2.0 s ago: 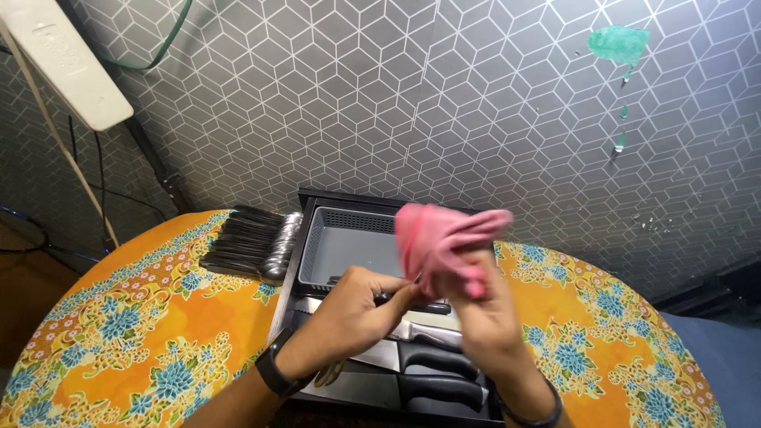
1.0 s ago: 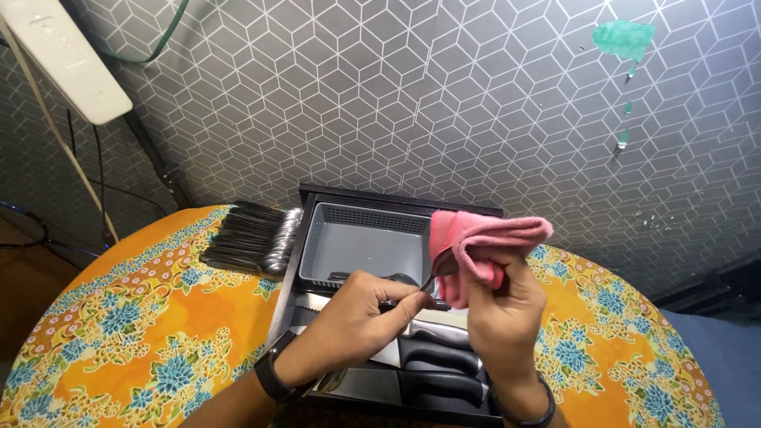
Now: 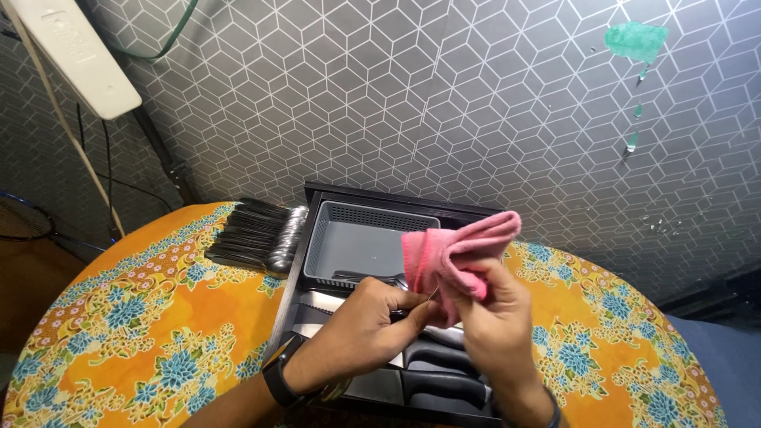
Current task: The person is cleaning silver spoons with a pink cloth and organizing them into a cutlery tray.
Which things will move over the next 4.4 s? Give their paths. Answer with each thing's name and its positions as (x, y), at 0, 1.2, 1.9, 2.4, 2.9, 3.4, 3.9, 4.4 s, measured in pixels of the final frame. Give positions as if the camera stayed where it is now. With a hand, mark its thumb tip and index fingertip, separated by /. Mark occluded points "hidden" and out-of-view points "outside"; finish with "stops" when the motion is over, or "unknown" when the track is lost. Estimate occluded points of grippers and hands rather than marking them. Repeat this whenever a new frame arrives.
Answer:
pink cloth: (452, 258) (453, 259) (476, 275) (477, 274) (470, 272) (472, 269) (460, 312) (480, 271)
silver spoon: (430, 295) (422, 274) (440, 291) (440, 282) (436, 288) (435, 287) (424, 317) (431, 292)
bunch of silver spoons: (397, 315) (300, 317) (310, 316) (310, 325) (307, 323) (306, 319) (289, 313) (289, 302)
left hand: (435, 310)/(444, 313) (393, 295)/(399, 262) (430, 309)/(416, 297) (430, 301)/(420, 291) (431, 307)/(415, 301) (429, 305)/(414, 296) (415, 330)/(400, 325) (418, 309)/(399, 308)
right hand: (452, 280)/(451, 264) (474, 263)/(468, 242) (492, 249)/(478, 227) (500, 241)/(488, 219) (481, 251)/(467, 230) (483, 269)/(467, 241) (477, 298)/(476, 306) (478, 275)/(462, 267)

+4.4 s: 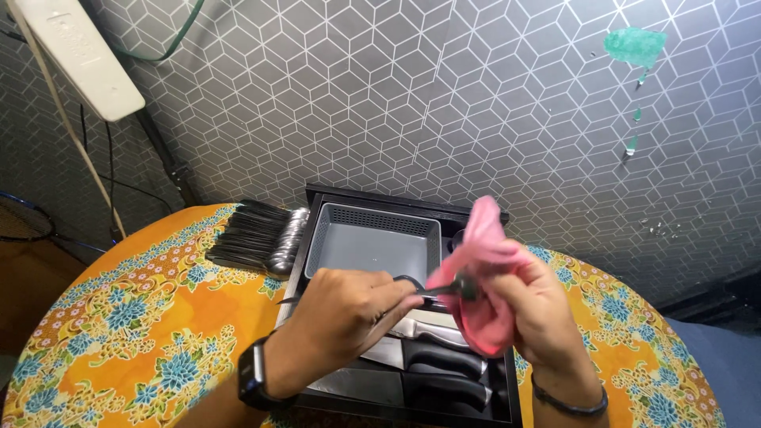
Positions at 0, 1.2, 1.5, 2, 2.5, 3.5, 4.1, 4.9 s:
pink cloth: (482, 271) (494, 271) (473, 268) (465, 271) (472, 284) (461, 267) (467, 264) (453, 253)
silver spoon: (433, 291) (454, 300) (441, 296) (436, 300) (427, 296) (433, 286) (437, 284) (430, 283)
bunch of silver spoons: (293, 301) (323, 329) (323, 329) (315, 334) (291, 305) (311, 333) hidden hidden
left hand: (420, 308)/(402, 307) (444, 319)/(433, 310) (438, 314)/(433, 295) (424, 316)/(426, 297) (414, 309)/(395, 310) (428, 305)/(413, 304) (427, 303)/(418, 298) (422, 307)/(424, 278)
right hand: (480, 275)/(463, 267) (521, 256)/(516, 229) (477, 265)/(476, 245) (462, 275)/(464, 258) (486, 287)/(472, 268) (469, 264)/(466, 243) (472, 258)/(470, 233) (462, 253)/(456, 249)

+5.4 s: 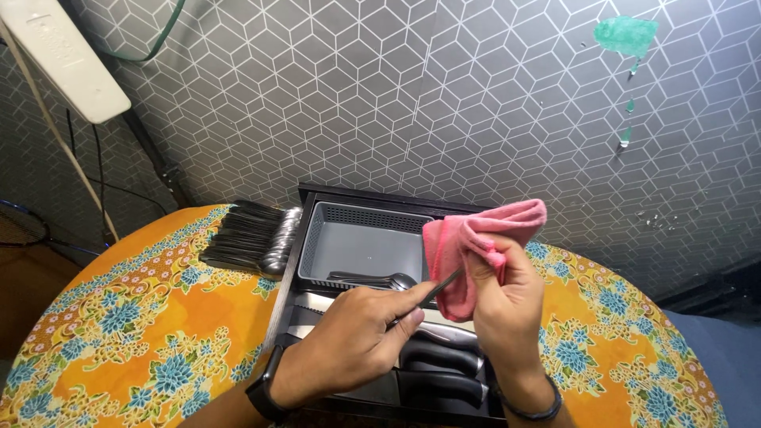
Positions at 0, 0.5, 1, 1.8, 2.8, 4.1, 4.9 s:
pink cloth: (470, 250) (473, 248) (489, 239) (439, 274) (383, 347) (381, 311) (401, 311)
silver spoon: (438, 289) (440, 282) (448, 273) (429, 340) (371, 305) (360, 288) (364, 279)
bunch of silver spoons: (392, 322) (394, 323) (382, 310) (362, 287) (347, 289) (339, 265) (334, 249)
left hand: (421, 319)/(438, 281) (418, 314)/(434, 279) (421, 308)/(434, 274) (405, 285)/(395, 266) (387, 302)/(378, 289) (372, 258)/(355, 270) (368, 235)/(351, 243)
right hand: (475, 250)/(468, 233) (480, 254)/(474, 243) (486, 251)/(485, 236) (456, 274)/(442, 257) (397, 358)/(380, 372) (388, 346)/(390, 333) (404, 352)/(407, 355)

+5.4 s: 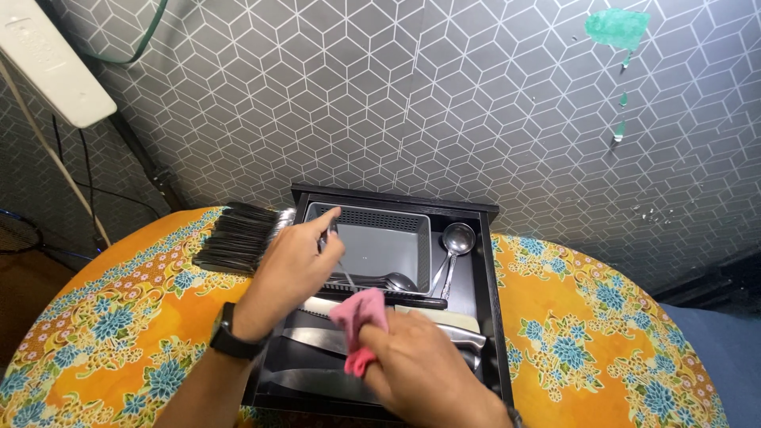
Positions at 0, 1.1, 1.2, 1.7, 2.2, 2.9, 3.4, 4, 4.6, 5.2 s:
pink cloth: (360, 321) (484, 237) (484, 238) (484, 236) (483, 236) (483, 236) (460, 233) (410, 247) (412, 241) (381, 262)
silver spoon: (347, 277) hidden hidden (382, 232) (391, 272) (388, 280) (325, 276) stops
bunch of silver spoons: (325, 238) hidden hidden hidden (316, 240) (338, 261) (369, 291) (377, 347) (398, 346) (375, 335)
left hand: (337, 236)/(335, 207) (301, 210)/(312, 190) (303, 213)/(317, 198) (369, 230)/(366, 230) (385, 254)/(380, 254) (391, 278)/(389, 268) (394, 303)/(379, 291) (343, 277)/(389, 298) (375, 277)/(391, 272) (355, 269)/(357, 266)
right hand: (371, 352)/(375, 347) (500, 231)/(495, 216) (499, 231)/(495, 216) (499, 231)/(496, 215) (498, 230)/(493, 214) (495, 230)/(491, 214) (424, 279)/(450, 256) (376, 306)/(393, 271) (393, 284)/(398, 265) (361, 304)/(361, 257)

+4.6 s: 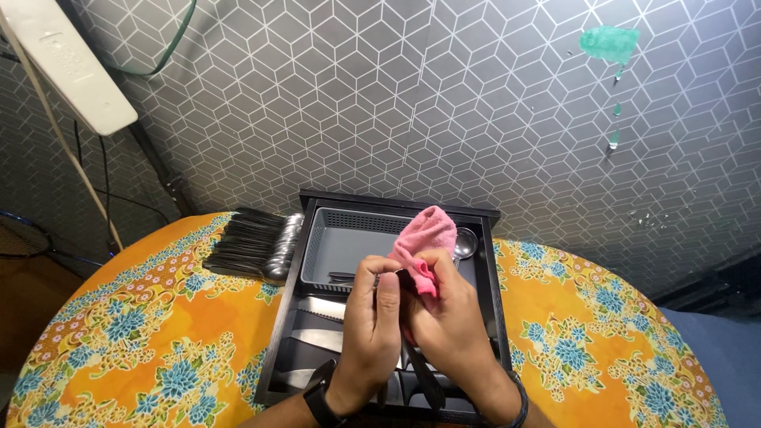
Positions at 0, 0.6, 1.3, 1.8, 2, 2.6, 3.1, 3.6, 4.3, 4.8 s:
pink cloth: (423, 244) (392, 265) (402, 268) (394, 279) (400, 282) (413, 263) (471, 244) (436, 242) (474, 240) (483, 240)
bunch of silver spoons: (410, 345) (388, 334) (396, 327) (390, 309) (387, 297) (396, 292) (421, 281) (396, 283) (415, 281) (415, 289)
left hand: (388, 278)/(403, 274) (370, 270)/(372, 267) (378, 270)/(391, 267) (377, 278)/(385, 267) (375, 287)/(384, 263) (390, 273)/(395, 261) (426, 288)/(420, 288) (410, 280)/(413, 274) (414, 299)/(413, 292) (415, 301)/(408, 303)
right hand: (404, 285)/(410, 267) (374, 304)/(373, 259) (386, 291)/(379, 261) (382, 293)/(369, 276) (383, 292)/(375, 278) (391, 283)/(395, 269) (445, 258)/(459, 247) (447, 269)/(441, 253) (482, 263)/(483, 247) (477, 254)/(475, 246)

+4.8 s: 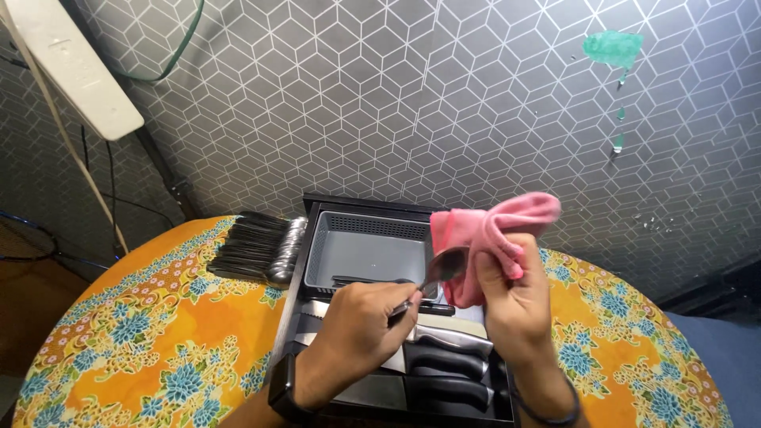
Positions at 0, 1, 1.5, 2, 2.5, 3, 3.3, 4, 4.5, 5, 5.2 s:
pink cloth: (487, 241) (448, 259) (448, 265) (468, 280) (469, 288) (463, 282) (467, 282) (473, 287) (475, 304) (478, 316) (496, 282)
bunch of silver spoons: (420, 290) (414, 308) (406, 299) (430, 288) (430, 285) (429, 285) (430, 287) (424, 290) (420, 314) (422, 342) (430, 309)
left hand: (420, 302)/(413, 304) (419, 317)/(425, 282) (413, 303)/(412, 278) (428, 304)/(427, 277) (424, 303)/(422, 281) (425, 304)/(422, 280) (427, 307)/(421, 286) (420, 306)/(416, 289) (416, 324)/(407, 318) (412, 357)/(408, 353) (425, 325)/(416, 323)
right hand: (482, 256)/(480, 248) (445, 278)/(438, 259) (464, 275)/(461, 261) (475, 256)/(455, 242) (479, 252)/(463, 242) (466, 255)/(456, 251) (475, 243)/(457, 222) (477, 257)/(461, 245) (465, 289)/(454, 286) (481, 323)/(469, 328) (505, 256)/(483, 252)

